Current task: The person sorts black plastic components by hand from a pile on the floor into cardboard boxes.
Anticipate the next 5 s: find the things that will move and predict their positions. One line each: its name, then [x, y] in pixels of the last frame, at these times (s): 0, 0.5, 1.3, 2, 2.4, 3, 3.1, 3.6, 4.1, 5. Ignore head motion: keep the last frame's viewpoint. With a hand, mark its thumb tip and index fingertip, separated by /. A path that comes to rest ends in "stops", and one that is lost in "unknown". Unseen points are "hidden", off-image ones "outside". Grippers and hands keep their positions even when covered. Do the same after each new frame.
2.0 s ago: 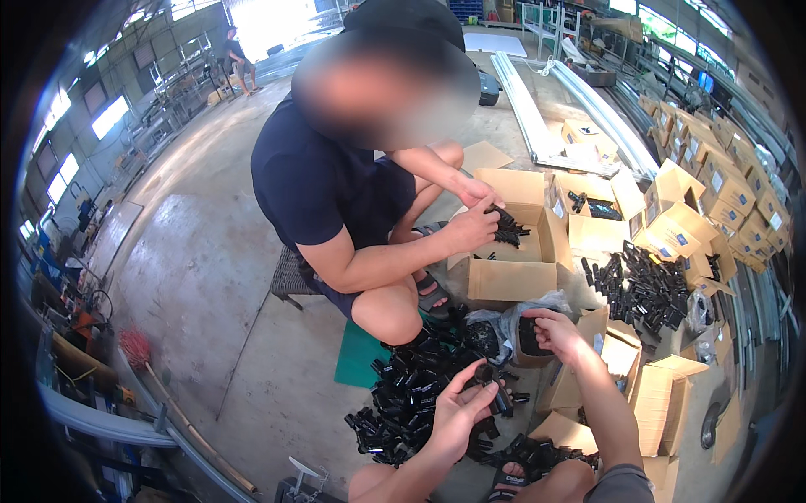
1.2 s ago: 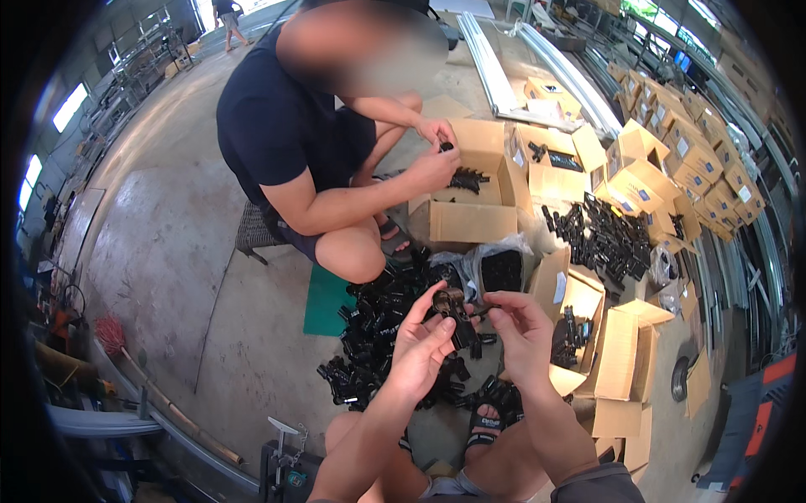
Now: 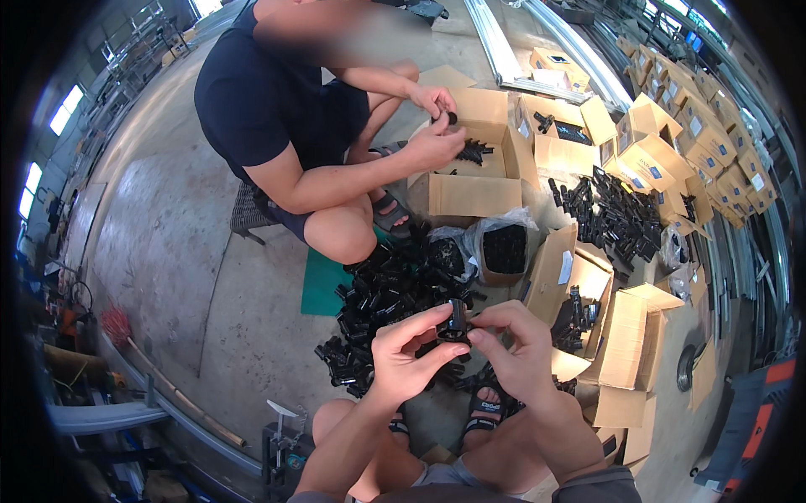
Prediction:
black pipe joint clamp: [455, 322] [437, 303] [453, 297] [472, 306] [475, 311] [475, 310] [475, 312] [474, 319] [472, 320] [421, 295]
left hand: [460, 347]/[449, 306] [451, 314]/[425, 280] [444, 315]/[454, 293] [457, 323]/[460, 300] [454, 322]/[460, 302] [463, 327]/[462, 302] [465, 327]/[463, 301] [476, 342]/[470, 313] [476, 345]/[467, 315] [418, 305]/[414, 295]
right hand: [476, 336]/[477, 315] [445, 331]/[455, 295] [461, 323]/[473, 288] [475, 309]/[473, 296] [477, 313]/[478, 306] [486, 304]/[489, 287] [487, 304]/[491, 288] [497, 312]/[494, 295] [493, 311]/[489, 298] [503, 237]/[503, 239]

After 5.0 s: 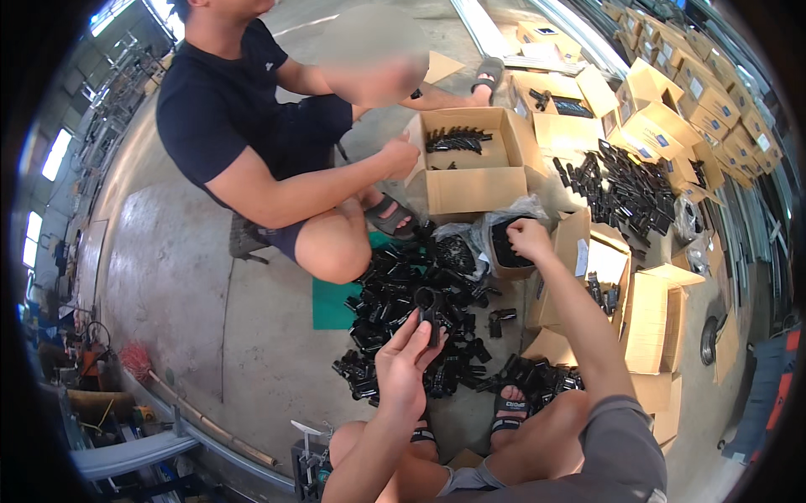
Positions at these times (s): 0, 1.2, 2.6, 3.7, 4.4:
black pipe joint clamp: [428, 313] [437, 308] [449, 313] [454, 322] [467, 316]
left hand: [426, 326]/[421, 311] [432, 323]/[424, 310] [441, 337]/[435, 305] [451, 345]/[438, 309] [456, 350]/[445, 315]
right hand: [509, 230]/[510, 230] [456, 266]/[456, 262] [469, 334]/[471, 319] [474, 342]/[478, 340] [471, 342]/[479, 335]

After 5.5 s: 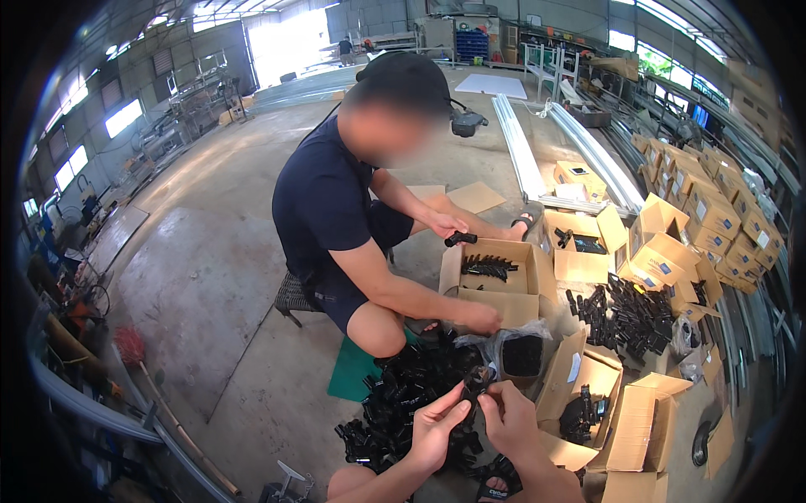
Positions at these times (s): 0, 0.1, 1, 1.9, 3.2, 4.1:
black pipe joint clamp: [476, 384] [476, 382] [517, 421] [577, 435] hidden hidden
black pipe joint clamp: hidden hidden hidden hidden [519, 422] [477, 395]
left hand: [467, 404]/[463, 382] [467, 404]/[465, 382] [504, 429]/[508, 410] [490, 439]/[495, 418] [510, 439]/[515, 416] [474, 417]/[474, 377]
right hand: [490, 393]/[489, 400] [488, 393]/[490, 400] [532, 415]/[532, 417] [576, 444]/[585, 439] [535, 419]/[532, 430] [483, 412]/[486, 388]

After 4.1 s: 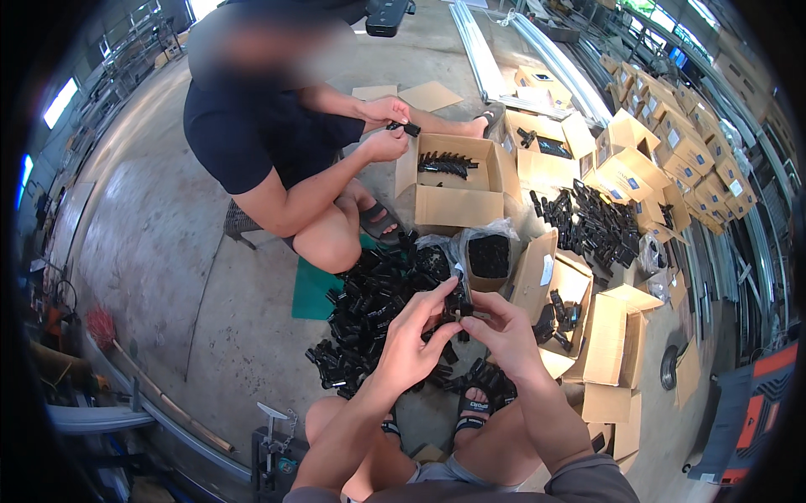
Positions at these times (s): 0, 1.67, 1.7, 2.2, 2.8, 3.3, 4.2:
black pipe joint clamp: [456, 302] [462, 317] [458, 313] [435, 304] stops
left hand: [455, 327]/[451, 281] [465, 323]/[455, 284] [460, 319]/[450, 282] [438, 310]/[424, 275] [435, 313]/[419, 276] [439, 314]/[421, 278] [433, 309]/[421, 275]
right hand: [464, 322]/[464, 293] [479, 321]/[481, 290] [481, 319]/[483, 288] [452, 339]/[456, 310] [462, 329]/[453, 313] [463, 329]/[463, 311] [456, 329]/[451, 314]

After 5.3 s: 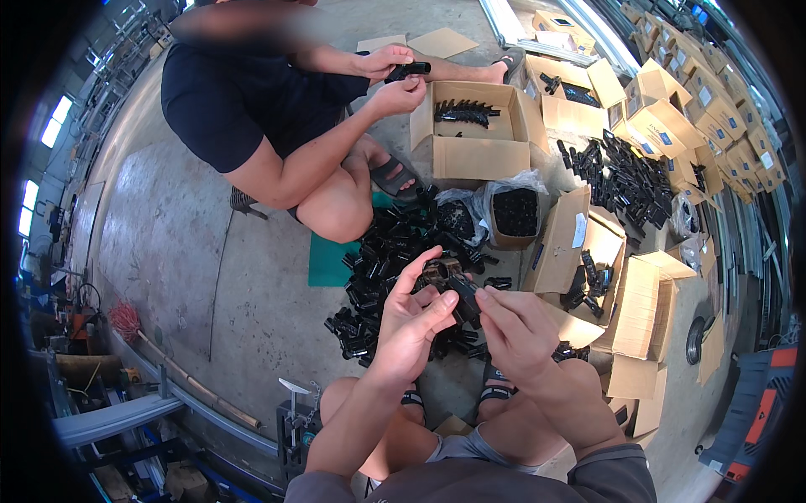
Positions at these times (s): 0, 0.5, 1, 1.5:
left hand: [454, 292]/[439, 248] [456, 296]/[437, 253] [451, 297]/[431, 252] [444, 290]/[420, 248]
right hand: [486, 308]/[483, 290] [485, 312]/[483, 292] [480, 320]/[474, 302] [529, 190]/[525, 183]

